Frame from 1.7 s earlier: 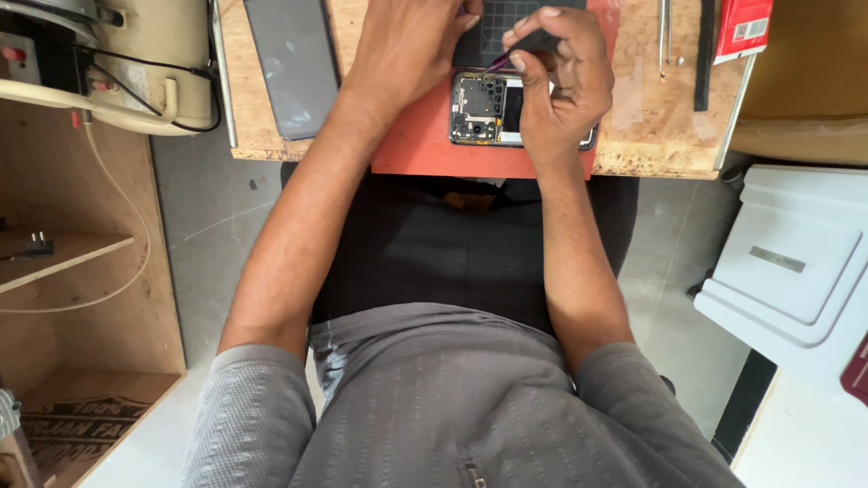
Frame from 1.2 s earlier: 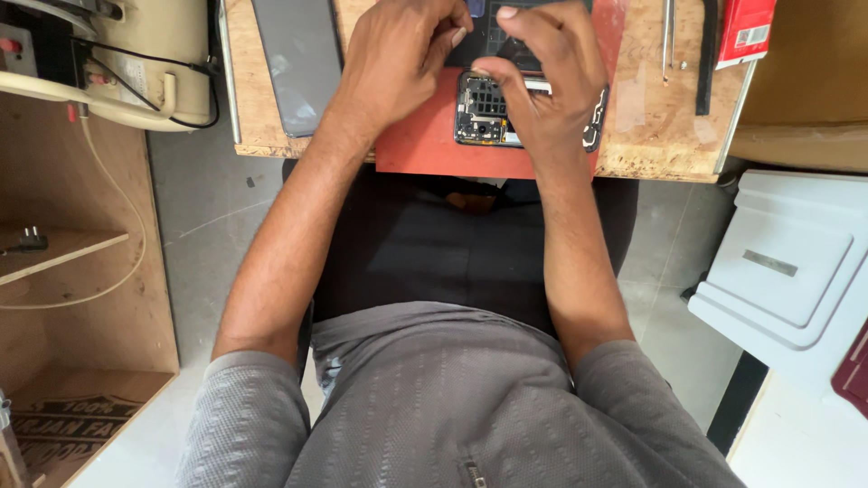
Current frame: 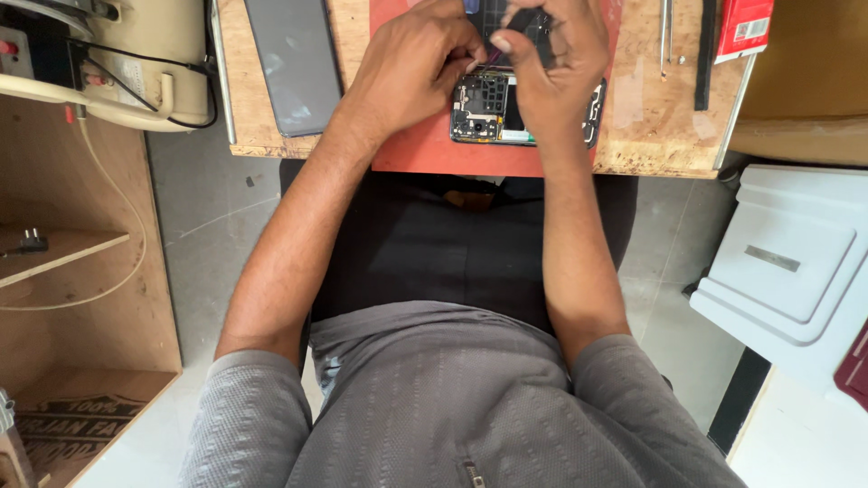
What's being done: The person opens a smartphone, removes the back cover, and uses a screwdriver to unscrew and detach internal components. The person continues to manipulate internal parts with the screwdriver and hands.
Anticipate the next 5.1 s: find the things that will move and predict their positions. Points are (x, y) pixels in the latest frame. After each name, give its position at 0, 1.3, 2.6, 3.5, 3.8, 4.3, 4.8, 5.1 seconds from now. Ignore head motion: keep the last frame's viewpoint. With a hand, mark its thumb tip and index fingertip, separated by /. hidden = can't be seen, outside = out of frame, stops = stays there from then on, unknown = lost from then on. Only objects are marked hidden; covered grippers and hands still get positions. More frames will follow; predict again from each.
small screwdriver with black and purple handle: (513, 38) (508, 37) (509, 92) (504, 41) (501, 43) (476, 45) (477, 35) (481, 35)
left hand: (467, 66)/(468, 55) (473, 76)/(467, 67) (479, 66)/(472, 58) (450, 14)/outside (437, 43)/(437, 29) (440, 79)/(441, 75) (458, 76)/(440, 79) (456, 74)/(447, 78)
right hand: (498, 25)/outside (500, 40)/(518, 1) (492, 93)/(512, 59) (497, 36)/outside (487, 41)/outside (456, 33)/(461, 8) (471, 31)/outside (468, 22)/outside

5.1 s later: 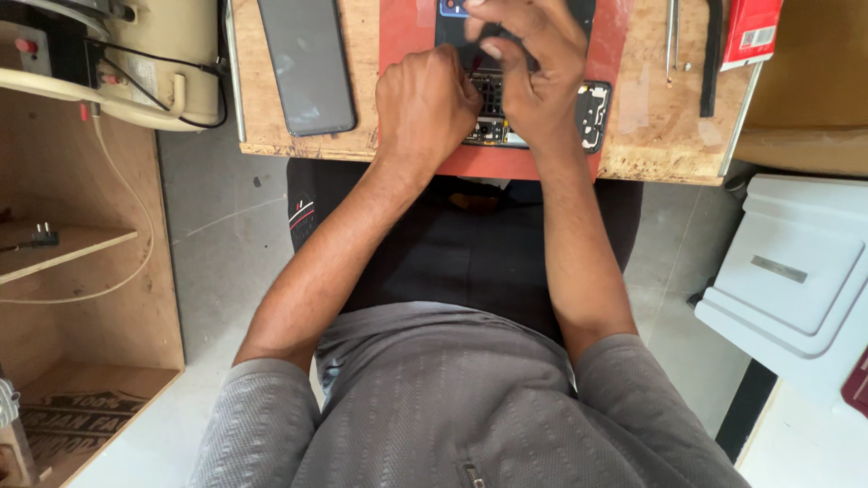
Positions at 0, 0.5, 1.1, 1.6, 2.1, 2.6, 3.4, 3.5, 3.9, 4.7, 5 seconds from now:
small screwdriver with black and purple handle: (487, 41) (488, 33) (487, 41) (506, 40) (493, 52) (485, 59) (460, 51) (475, 48) (476, 44) (482, 52) (503, 58)
left hand: (461, 78)/(453, 83) (440, 66)/(441, 54) (457, 83)/(453, 72) (454, 75)/(450, 71) (462, 66)/(460, 47) unknown
right hand: (474, 28)/outside (477, 14)/outside (492, 35)/outside (512, 34)/outside (495, 53)/outside (467, 73)/(479, 23) (462, 47)/(452, 27) (459, 45)/(466, 9) (460, 44)/(459, 10) (465, 62)/(463, 24) (478, 61)/(499, 5)

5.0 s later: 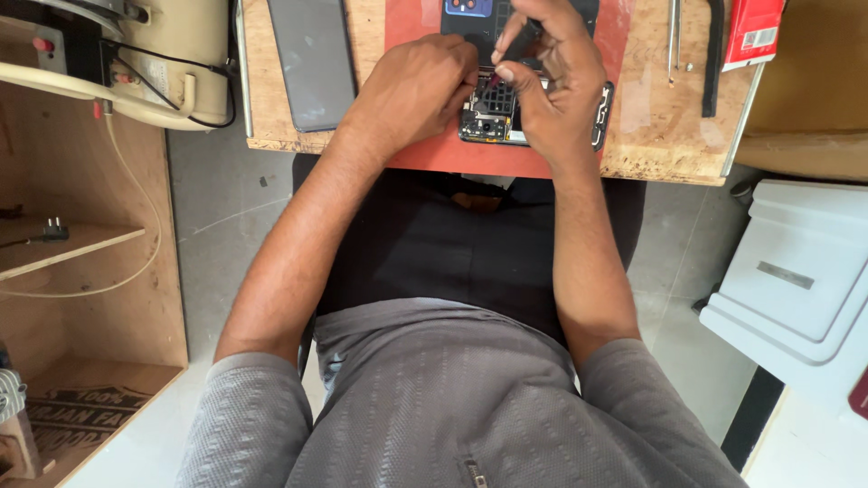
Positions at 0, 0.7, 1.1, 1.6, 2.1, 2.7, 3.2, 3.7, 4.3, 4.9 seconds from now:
small screwdriver with black and purple handle: (511, 56) (501, 62) (501, 64) (494, 82) (499, 62) stops
left hand: (462, 91)/(456, 81) (473, 44)/(474, 18) (487, 36)/(479, 17) (472, 30)/(473, 25) (460, 36)/(474, 21) (457, 87)/(465, 75) (460, 96)/(466, 80) (457, 96)/(468, 80) (455, 96)/(467, 82) (460, 101)/(467, 88)
right hand: (487, 59)/(509, 3) (478, 71)/(492, 21) (479, 77)/(493, 30) (455, 108)/(480, 52) (483, 73)/(489, 32) (491, 64)/(492, 22) (492, 57)/(490, 14) (478, 61)/(489, 5) (478, 63)/(491, 10) (478, 66)/(489, 13)

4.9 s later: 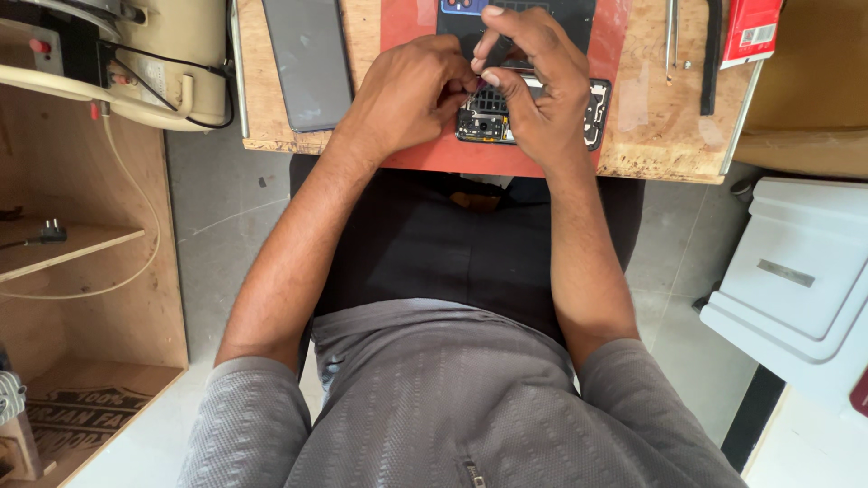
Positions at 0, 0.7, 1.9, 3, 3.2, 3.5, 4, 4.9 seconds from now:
small screwdriver with black and purple handle: (495, 58) (515, 59) (498, 79) stops
left hand: (458, 101)/(465, 88) (463, 96)/(457, 98) (459, 82)/(454, 72) (471, 102)/(466, 87) (471, 96)/(468, 82) (468, 104)/(470, 76) (463, 67)/(457, 55) (436, 66)/(444, 52)
right hand: (476, 66)/(487, 13) (500, 65)/(524, 5) (480, 80)/(496, 42) (469, 90)/(491, 49) (470, 93)/(494, 47) (469, 93)/(495, 48) (470, 97)/(493, 55) (474, 96)/(499, 50)

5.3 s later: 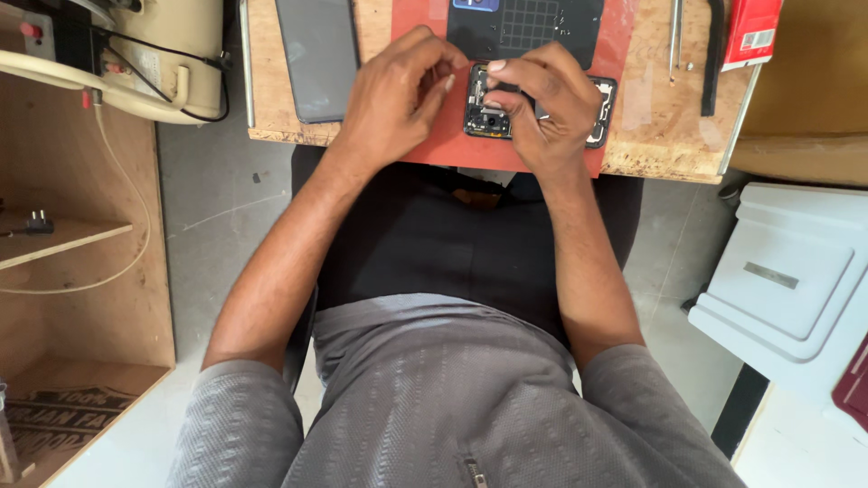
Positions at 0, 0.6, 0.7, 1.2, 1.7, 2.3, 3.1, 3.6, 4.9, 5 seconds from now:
small screwdriver with black and purple handle: (505, 88) (497, 86) (498, 85) (514, 66) (500, 71) (512, 73) (520, 68) (534, 94) (524, 110) (529, 105)
left hand: (447, 82)/(453, 65) (460, 87)/(474, 70) (460, 87)/(473, 72) (461, 92)/(474, 74) (464, 93)/(477, 71) (468, 98)/(480, 81) (484, 103)/(480, 95) (474, 121)/(477, 87) (470, 117)/(477, 102) (469, 121)/(483, 99)
right hand: (475, 95)/(492, 62) (486, 81)/(488, 62) (487, 84)/(490, 66) (495, 67)/(505, 36) (497, 74)/(490, 50) (509, 76)/(508, 45) (501, 76)/(528, 21) (513, 106)/(546, 56) (510, 116)/(518, 86) (506, 112)/(519, 83)

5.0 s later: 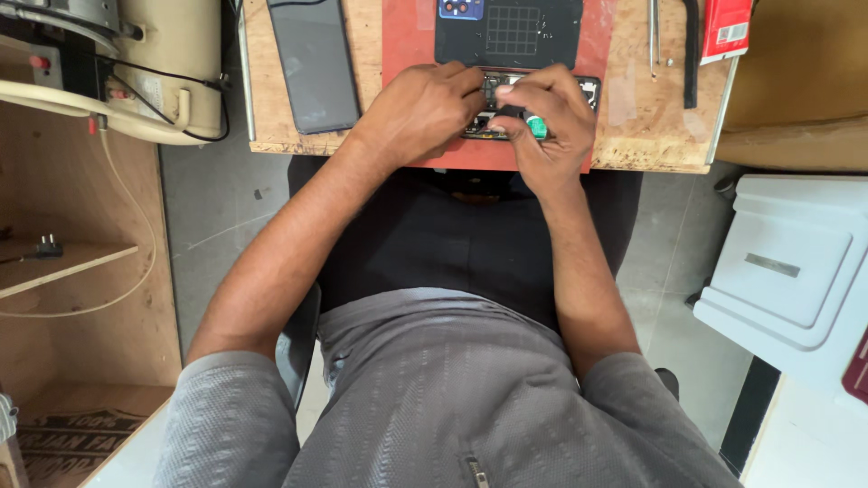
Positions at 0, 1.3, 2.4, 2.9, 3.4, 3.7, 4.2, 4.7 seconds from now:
small screwdriver with black and purple handle: (509, 111) (506, 111) (540, 107) (526, 107) (512, 118) (514, 119) (526, 105) (518, 116)
left hand: (456, 129)/(467, 108) (454, 67)/(455, 60) (470, 137)/(466, 128) (461, 138)/(469, 129) (459, 141)/(472, 119) (465, 139)/(474, 115) (465, 42)/(464, 40) (467, 79)/(470, 73)
right hand: (487, 119)/(498, 90) (489, 116)/(496, 82) (524, 109)/(547, 70) (513, 109)/(529, 74) (490, 129)/(507, 99) (503, 130)/(508, 97) (504, 111)/(520, 73) (513, 114)/(510, 91)

